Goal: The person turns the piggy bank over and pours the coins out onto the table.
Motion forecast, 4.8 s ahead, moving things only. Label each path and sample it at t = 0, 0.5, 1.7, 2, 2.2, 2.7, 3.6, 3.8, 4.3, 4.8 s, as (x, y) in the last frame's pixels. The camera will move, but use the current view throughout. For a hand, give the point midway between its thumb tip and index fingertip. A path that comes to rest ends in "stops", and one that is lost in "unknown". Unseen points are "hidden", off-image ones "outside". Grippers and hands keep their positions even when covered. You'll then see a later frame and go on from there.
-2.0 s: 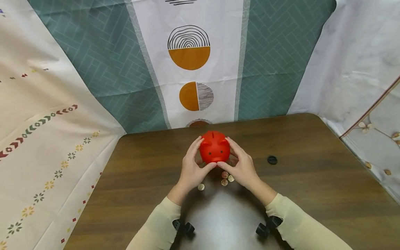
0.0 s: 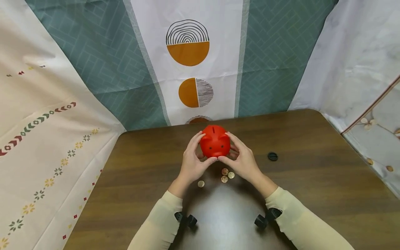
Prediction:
red piggy bank: (215, 141) (214, 140) (216, 144) (214, 142) (214, 145) (216, 142) (214, 147) (214, 150) (215, 148) (214, 147)

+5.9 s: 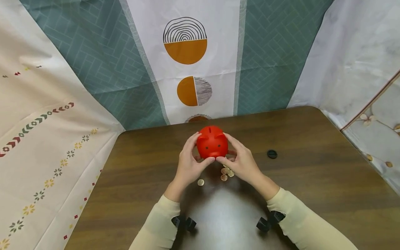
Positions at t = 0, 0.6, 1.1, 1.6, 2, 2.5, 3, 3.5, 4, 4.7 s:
red piggy bank: (212, 142) (214, 149) (212, 141) (213, 149) (212, 149) (213, 146) (212, 148) (211, 147) (206, 150) (187, 152)
left hand: (206, 146) (208, 151) (206, 151) (207, 151) (207, 150) (207, 152) (207, 151) (206, 150) (199, 154) (179, 157)
right hand: (218, 147) (218, 153) (218, 151) (218, 152) (218, 152) (219, 153) (218, 152) (217, 152) (213, 154) (191, 157)

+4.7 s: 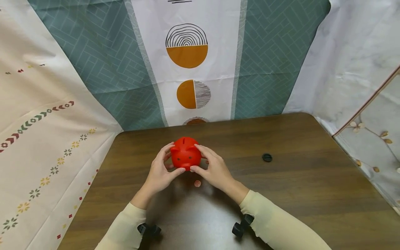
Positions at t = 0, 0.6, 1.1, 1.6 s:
red piggy bank: (186, 153) (174, 150) (169, 148) (167, 148)
left hand: (178, 157) (166, 154) (163, 152) (162, 151)
right hand: (190, 157) (178, 153) (173, 149) (171, 148)

